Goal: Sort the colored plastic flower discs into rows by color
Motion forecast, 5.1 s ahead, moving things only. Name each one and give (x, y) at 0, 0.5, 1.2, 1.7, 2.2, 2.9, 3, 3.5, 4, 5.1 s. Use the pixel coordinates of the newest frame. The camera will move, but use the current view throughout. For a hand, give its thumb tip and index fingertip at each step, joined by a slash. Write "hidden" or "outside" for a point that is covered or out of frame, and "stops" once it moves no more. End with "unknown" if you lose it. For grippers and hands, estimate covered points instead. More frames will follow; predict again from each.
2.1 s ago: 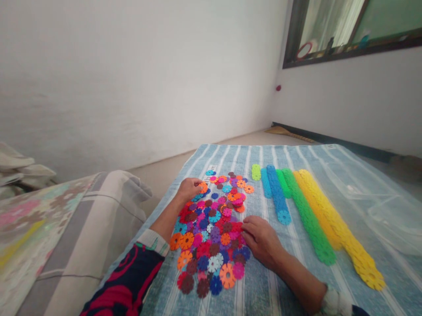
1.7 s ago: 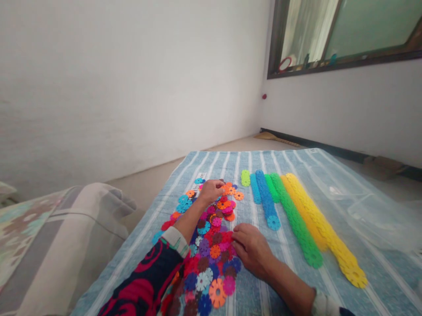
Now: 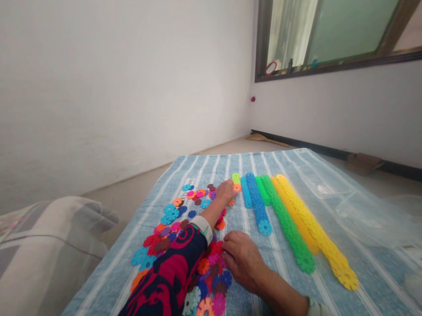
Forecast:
light orange flower disc: (231, 202) (231, 202) (230, 202) (236, 189) (237, 189) (237, 189) (237, 189) hidden hidden hidden
light orange flower disc: (223, 197) (223, 197) (223, 197) (223, 197) (223, 197) (222, 196) (223, 195) (237, 189) stops
left hand: (235, 192)/(233, 187) (228, 192)/(229, 188) (229, 206)/(228, 202) (232, 191)/(233, 190) (227, 186)/(229, 185) (220, 198)/(220, 196) (221, 195)/(221, 193) (233, 188)/(236, 186) (215, 191)/(218, 189) (209, 216)/(211, 210)

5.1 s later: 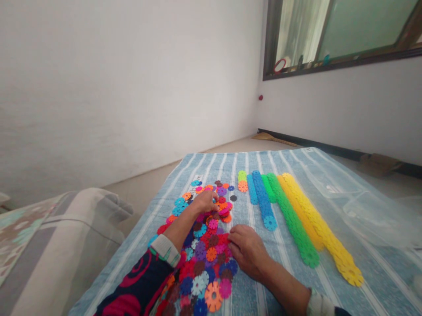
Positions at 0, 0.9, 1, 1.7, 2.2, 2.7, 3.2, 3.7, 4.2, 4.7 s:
light orange flower disc: (216, 204) (236, 189) (241, 187) stops
left hand: (216, 210)/(218, 204) (233, 188)/(235, 188) (236, 187)/(239, 186) (229, 189)/(231, 190) (216, 216)/(217, 216) (195, 230)/(197, 234) (159, 230)/(163, 231) stops
right hand: (230, 244)/(230, 250) (229, 244)/(230, 249) (229, 244)/(230, 248) (229, 245)/(229, 248) (231, 245)/(229, 250) (231, 245)/(229, 250) (232, 245)/(227, 245) (204, 247)/(204, 243) (206, 246)/(206, 253) (206, 234)/(209, 229)

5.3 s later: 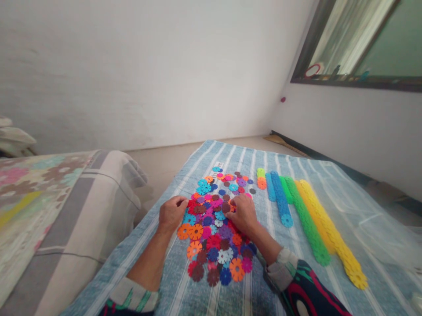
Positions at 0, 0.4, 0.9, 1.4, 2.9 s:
light orange flower disc: (232, 208) (229, 208) (261, 183) stops
right hand: (227, 212)/(231, 207) (231, 208)/(235, 209) (264, 185)/(262, 188) (268, 182)/(265, 185) (217, 180)/(223, 181)

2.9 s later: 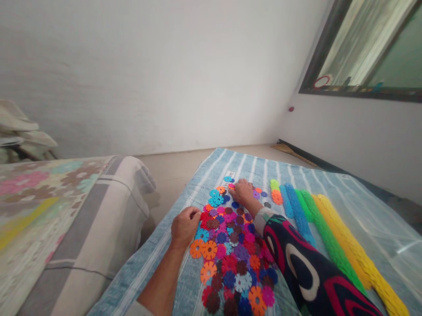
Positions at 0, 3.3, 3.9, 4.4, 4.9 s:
light orange flower disc: (233, 186) (277, 196) (277, 196) hidden hidden
light orange flower disc: hidden (241, 186) (245, 186) (278, 192) (277, 195)
right hand: (230, 190)/(235, 190) (242, 190)/(243, 186) (244, 186)/(247, 186) (279, 186)/(277, 187) (281, 195)/(279, 197)

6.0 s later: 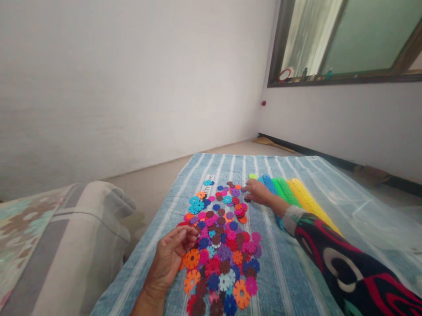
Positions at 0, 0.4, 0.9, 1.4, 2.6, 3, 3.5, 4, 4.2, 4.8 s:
light orange flower disc: (201, 195) (201, 195) (199, 197) (251, 191) hidden (263, 191) stops
left hand: (189, 232)/(192, 231) (176, 228)/(175, 230) (171, 227)/(172, 229) (173, 225)/(174, 226) stops
right hand: (246, 197)/(242, 193) (208, 196)/(210, 196) (201, 197)/(202, 195) (250, 188)/(249, 189) (251, 201)/(249, 202) (245, 210)/(244, 209) (251, 226)/(248, 223) (259, 240)/(257, 239) (263, 247)/(262, 244) (263, 256)/(261, 243)

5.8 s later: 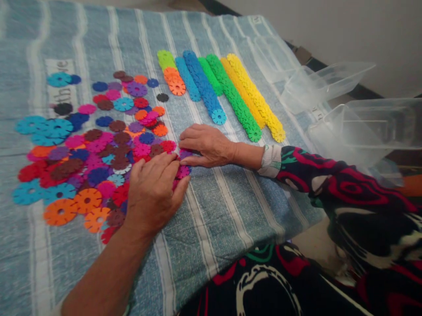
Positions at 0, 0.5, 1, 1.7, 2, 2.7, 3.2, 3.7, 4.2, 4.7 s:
large orange flower disc: (61, 212) (61, 212) (61, 212) (61, 212) (61, 212) (61, 212) (61, 212) (61, 212) (56, 226) (45, 231)
left hand: (187, 179)/(186, 164) (185, 178)/(181, 165) (179, 174)/(175, 164) (149, 173)/(149, 167) (142, 168)/(145, 162) (148, 147)/(142, 136) (165, 167)/(154, 162) (147, 190)/(152, 181) (51, 234)/(49, 230) (56, 226)/(51, 228)
right hand: (180, 165)/(183, 154) (172, 156)/(184, 151) (171, 156)/(183, 151) (169, 157)/(181, 156) (169, 157)/(181, 157) (168, 159)/(179, 158) (171, 160)/(181, 161) (174, 161)/(181, 164) stops

